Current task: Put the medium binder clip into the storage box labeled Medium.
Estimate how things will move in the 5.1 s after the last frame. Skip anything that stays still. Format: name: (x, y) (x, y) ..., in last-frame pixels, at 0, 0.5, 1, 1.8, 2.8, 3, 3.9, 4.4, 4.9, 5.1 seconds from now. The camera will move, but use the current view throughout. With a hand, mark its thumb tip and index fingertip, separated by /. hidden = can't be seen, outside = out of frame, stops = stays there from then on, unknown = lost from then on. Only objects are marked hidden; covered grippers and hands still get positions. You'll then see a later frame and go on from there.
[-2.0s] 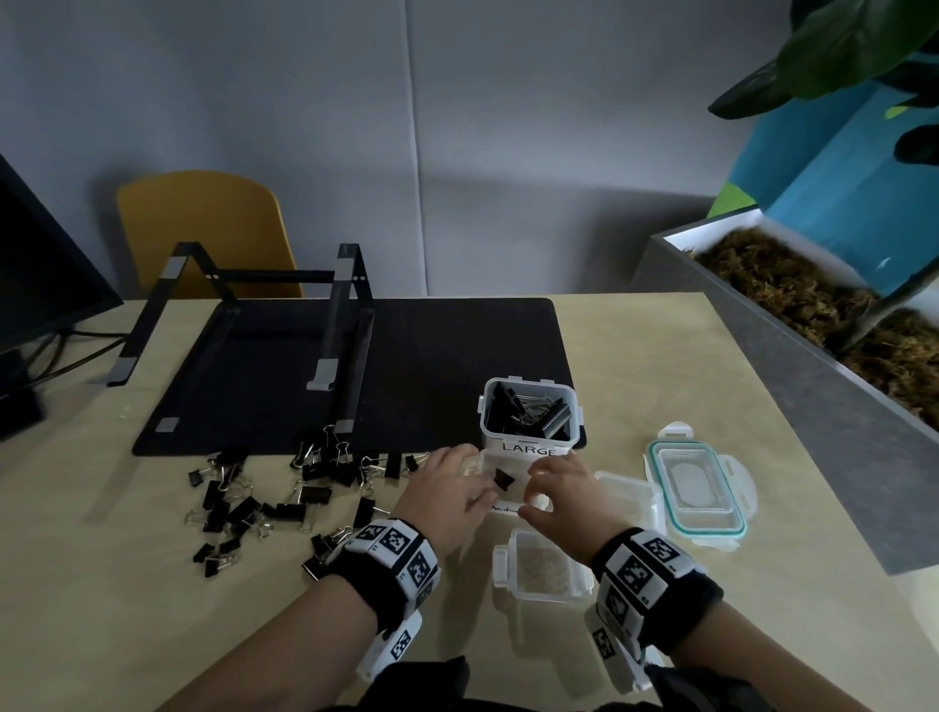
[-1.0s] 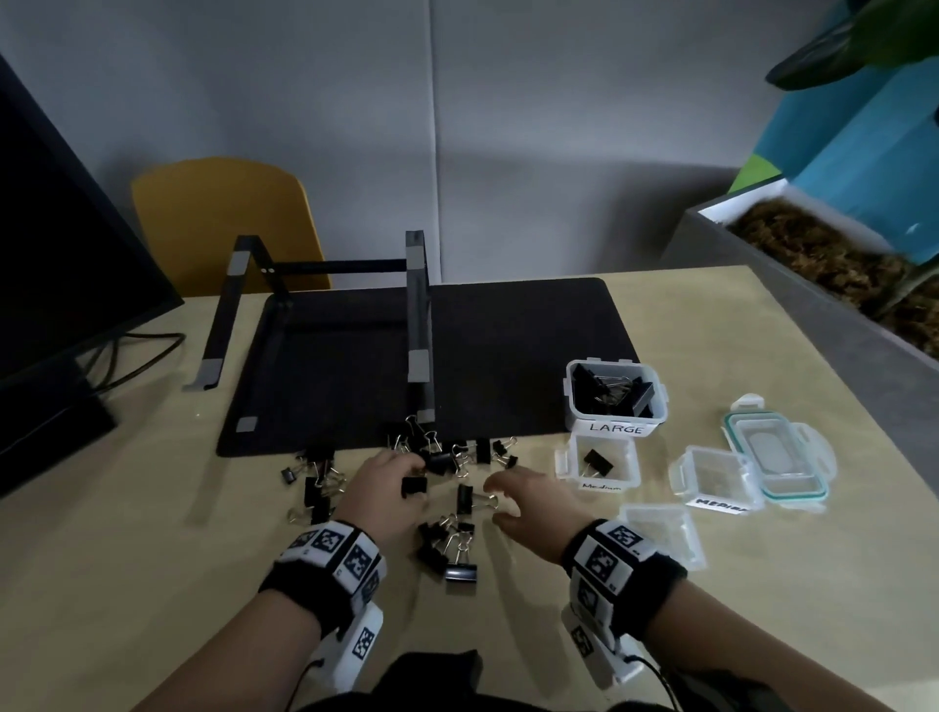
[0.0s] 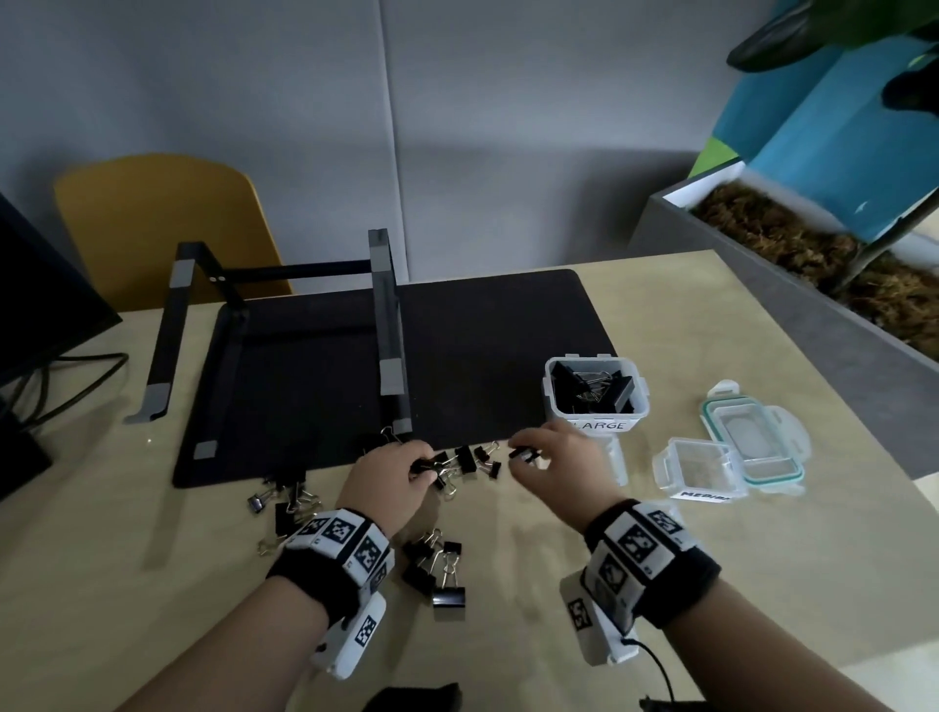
black medium binder clip: (524, 454) (597, 457) (590, 467) (590, 467) (590, 467) (590, 467) (590, 467) (590, 467) hidden hidden
black medium binder clip: (424, 465) (484, 445) (577, 452) hidden hidden hidden hidden hidden hidden hidden
black medium binder clip: (449, 596) (449, 596) (449, 596) (449, 596) (456, 568) (463, 548) (476, 522) (497, 490) (594, 429) (591, 468)
black medium binder clip: (420, 580) (420, 580) (420, 580) (420, 580) (425, 550) (420, 544) (424, 510) (432, 501) (485, 463) (503, 457)
left hand: (433, 465)/(436, 451) (498, 444)/(501, 447) (584, 453)/(584, 443) (431, 537)/(447, 518) (437, 556)/(420, 534) (433, 550)/(412, 538) (445, 513)/(420, 495) (449, 506)/(428, 496) (496, 473)/(480, 464) (516, 467)/(501, 453)
right hand: (512, 457)/(505, 440) (598, 458)/(598, 449) (608, 469)/(601, 439) (546, 523)/(533, 490) (436, 570)/(465, 551) (471, 555)/(473, 530) (479, 531)/(474, 507) (500, 491)/(492, 478) (596, 425)/(588, 424) (607, 433)/(602, 438)

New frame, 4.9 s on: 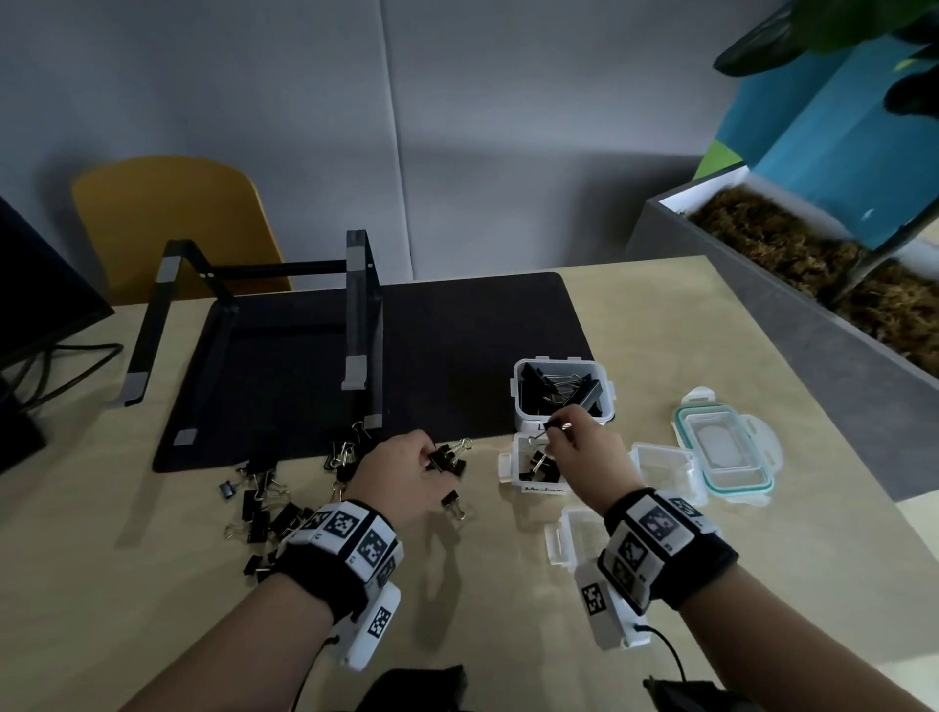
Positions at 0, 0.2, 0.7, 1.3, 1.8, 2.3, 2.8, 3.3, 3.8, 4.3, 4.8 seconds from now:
black medium binder clip: (553, 430) (550, 469) hidden hidden hidden hidden hidden hidden hidden hidden hidden
black medium binder clip: (445, 460) (462, 455) (497, 448) (488, 449) (493, 451) (534, 457) (532, 465) hidden hidden hidden hidden
black medium binder clip: hidden hidden hidden hidden hidden (431, 455) (431, 455) (431, 455) (429, 455) (475, 440) (567, 460)
black medium binder clip: hidden hidden hidden hidden hidden (406, 459) (406, 459) (397, 464) (396, 462) (403, 449) (475, 446)
left hand: (452, 469)/(439, 460) (472, 464)/(460, 450) (506, 457)/(492, 444) (499, 460)/(485, 446) (504, 459)/(491, 445) (538, 465)/(536, 437) (522, 463)/(524, 440) (385, 467)/(398, 449) (407, 467)/(409, 443) (409, 452)/(402, 443) (480, 453)/(471, 443)
right hand: (554, 426)/(548, 426) (567, 435)/(564, 440) (579, 449)/(565, 445) (555, 465)/(531, 468) (571, 461)/(542, 453) (578, 461)/(566, 438) (577, 462)/(562, 437) (476, 466)/(465, 450) (432, 457)/(430, 445) (470, 449)/(472, 426) (564, 467)/(565, 444)

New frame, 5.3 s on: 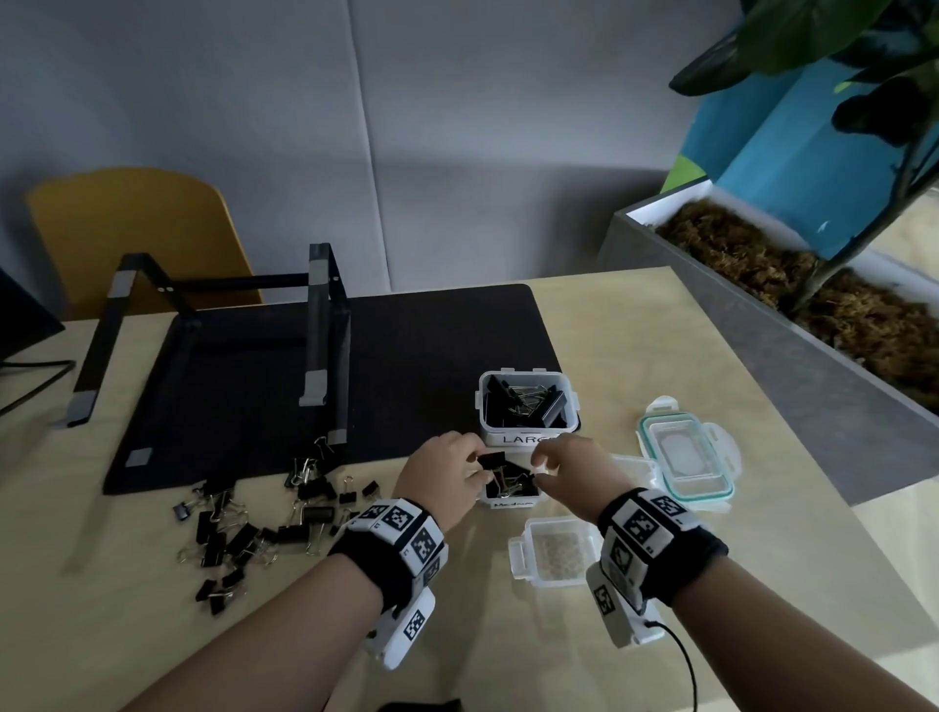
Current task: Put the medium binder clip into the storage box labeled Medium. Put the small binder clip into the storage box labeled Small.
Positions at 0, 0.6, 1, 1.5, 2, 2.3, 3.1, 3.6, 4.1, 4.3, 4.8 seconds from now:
black medium binder clip: (318, 514) (318, 514) (318, 514) (318, 514) (318, 514) (318, 514) (318, 519) (303, 512) (314, 498) (343, 494) (474, 478)
black medium binder clip: hidden hidden hidden hidden hidden hidden (321, 461) (319, 459) (351, 457) (393, 460) (586, 470)
left hand: (491, 465)/(487, 450) (502, 466)/(499, 440) (500, 465)/(505, 444) (489, 458)/(496, 464) (494, 467)/(494, 442) (448, 481)/(450, 454) (321, 519)/(328, 499) (310, 516)/(316, 502) (325, 499)/(337, 488) (351, 501)/(362, 491) (484, 478)/(484, 472)
right hand: (537, 471)/(531, 461) (534, 470)/(530, 470) (534, 469)/(531, 472) (535, 467)/(529, 468) (536, 463)/(527, 465) (514, 471)/(503, 469) (381, 530)/(376, 518) (342, 476)/(322, 443) (354, 466)/(359, 445) (389, 470)/(393, 450) (581, 484)/(575, 467)

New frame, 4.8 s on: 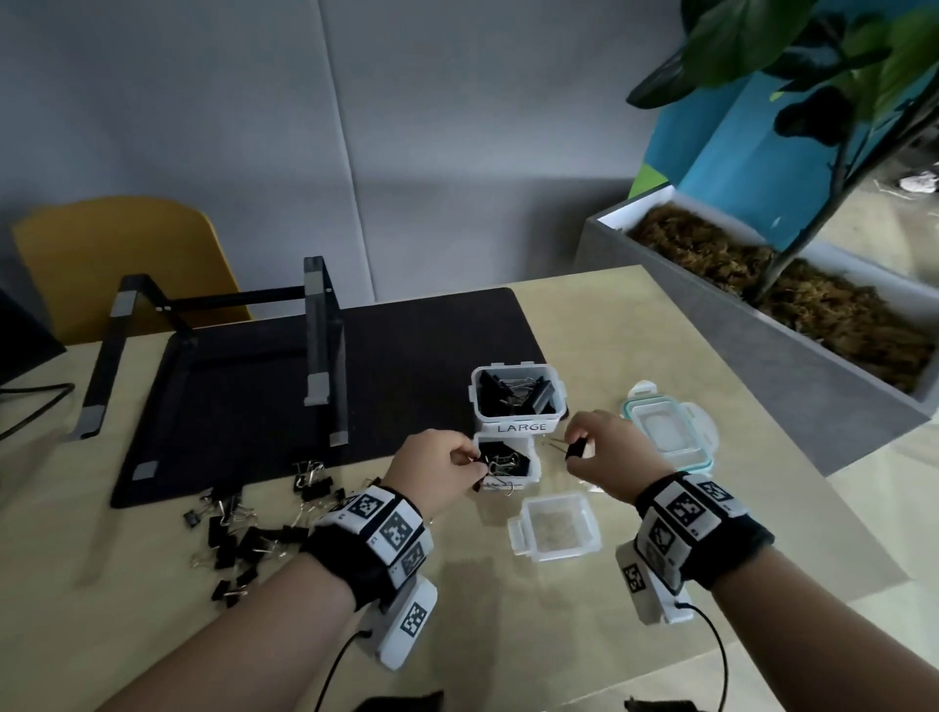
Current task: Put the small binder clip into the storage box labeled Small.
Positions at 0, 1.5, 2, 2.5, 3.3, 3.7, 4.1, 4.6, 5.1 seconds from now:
black medium binder clip: (577, 448) (614, 467) (614, 467) (614, 467) (614, 467) hidden hidden hidden hidden
black medium binder clip: (317, 489) (317, 489) (326, 482) (400, 454) (596, 457) (605, 461) hidden hidden hidden
left hand: (483, 460)/(483, 456) (487, 461)/(491, 455) (317, 498)/(320, 473) (407, 453)/(405, 438) (599, 452)/(595, 443) (575, 456)/(574, 443) (466, 476)/(467, 468) (273, 536)/(286, 507) (258, 538)/(274, 504)
right hand: (573, 460)/(566, 446) (617, 481)/(610, 427) (616, 488)/(610, 433) (615, 485)/(609, 430) (618, 482)/(611, 427) (618, 481)/(612, 429) (569, 461)/(565, 418) (383, 513)/(380, 496) (289, 546)/(300, 516)

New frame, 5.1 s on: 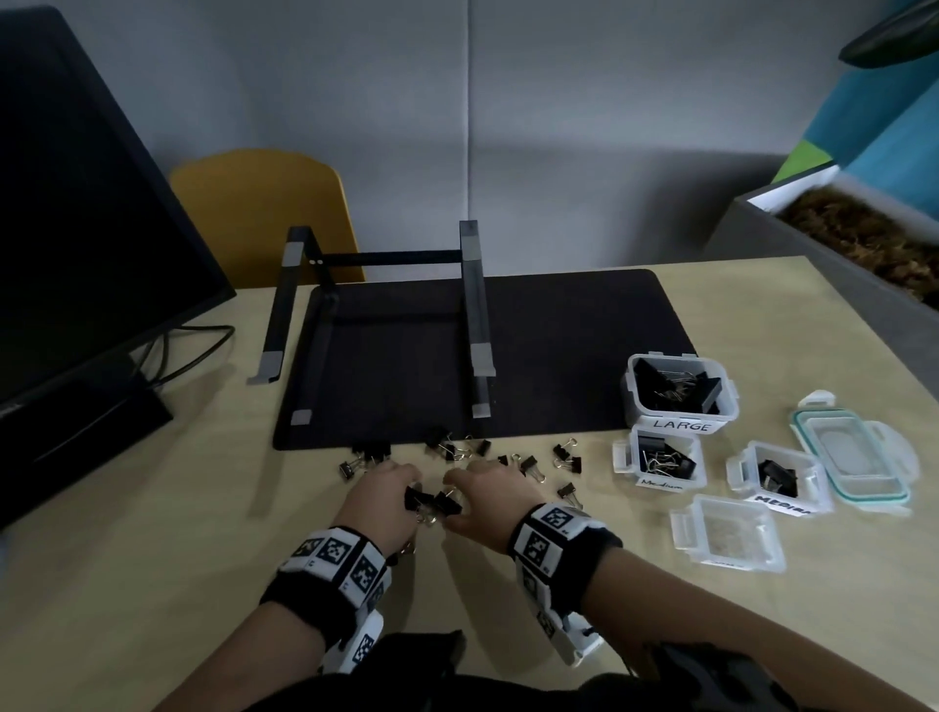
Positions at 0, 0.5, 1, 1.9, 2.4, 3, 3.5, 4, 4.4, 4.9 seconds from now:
black medium binder clip: (446, 505) (489, 487) (685, 462) (796, 480) hidden hidden hidden hidden hidden hidden
black medium binder clip: (417, 501) (437, 483) (598, 452) (761, 455) (775, 475) hidden hidden hidden hidden hidden
black medium binder clip: hidden hidden hidden hidden hidden hidden (442, 437) (433, 437) (454, 446) (522, 429)
black medium binder clip: hidden hidden hidden hidden hidden (376, 447) (376, 447) (390, 450) (393, 449) (450, 434)
left hand: (412, 500)/(424, 468) (443, 493)/(447, 481) (601, 468)/(609, 454) (772, 467)/(770, 446) (781, 475)/(761, 464) (623, 495)/(617, 481) (418, 486)/(415, 468) (397, 457)/(385, 434) (396, 451)/(399, 448) (452, 436)/(465, 420)
right hand: (447, 513)/(450, 484) (488, 494)/(477, 477) (694, 471)/(674, 449) (813, 504)/(800, 460) (813, 500)/(801, 455) (704, 495)/(687, 473) (519, 491)/(511, 477) (442, 454)/(426, 416) (458, 445)/(455, 432) (521, 433)/(503, 409)

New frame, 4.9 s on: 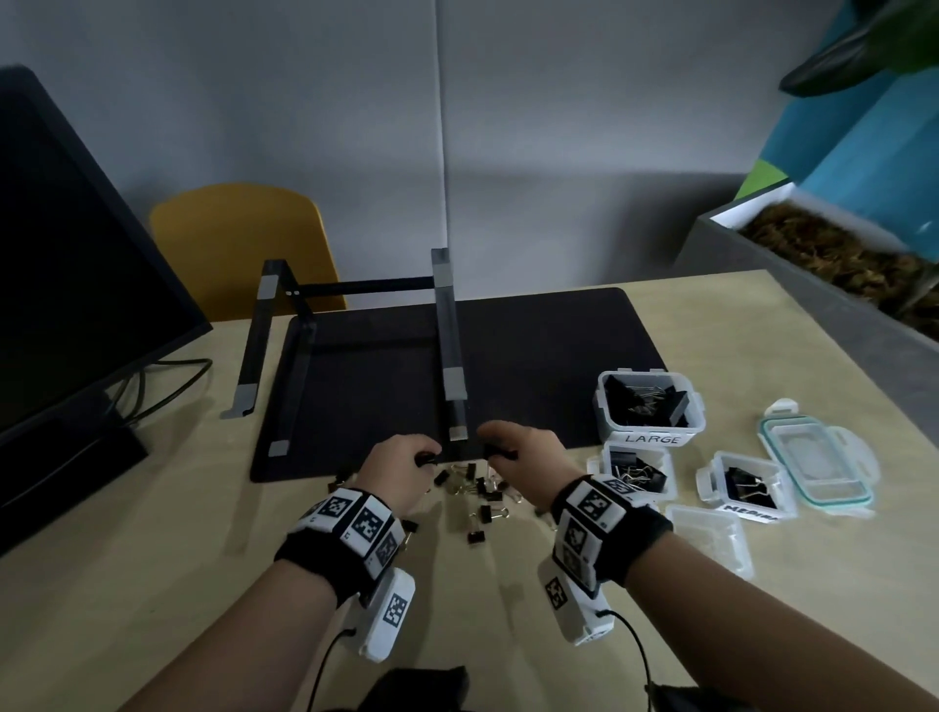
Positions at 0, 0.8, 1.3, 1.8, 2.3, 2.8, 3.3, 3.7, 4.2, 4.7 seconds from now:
black medium binder clip: (496, 451) (783, 456) (752, 476) hidden hidden hidden hidden hidden hidden hidden
black medium binder clip: (425, 458) (628, 462) (691, 457) (747, 474) (750, 481) hidden hidden hidden hidden hidden
black medium binder clip: hidden hidden hidden hidden hidden (382, 561) (393, 548) (401, 538) (636, 498) (780, 485)
left hand: (428, 461)/(440, 444) (643, 465)/(638, 460) (707, 462)/(695, 456) (744, 468)/(728, 472) (726, 480)/(722, 458) (547, 499)/(548, 491) (371, 555)/(352, 563) (395, 541)/(393, 540) (617, 502)/(613, 491) (742, 493)/(747, 475)
right hand: (494, 455)/(477, 431) (777, 464)/(773, 456) (784, 488)/(769, 457) (783, 479)/(765, 461) (777, 488)/(759, 467) (759, 504)/(752, 450) (762, 509)/(753, 455) (764, 510)/(755, 456) (761, 505)/(753, 451) (761, 503)/(756, 447)

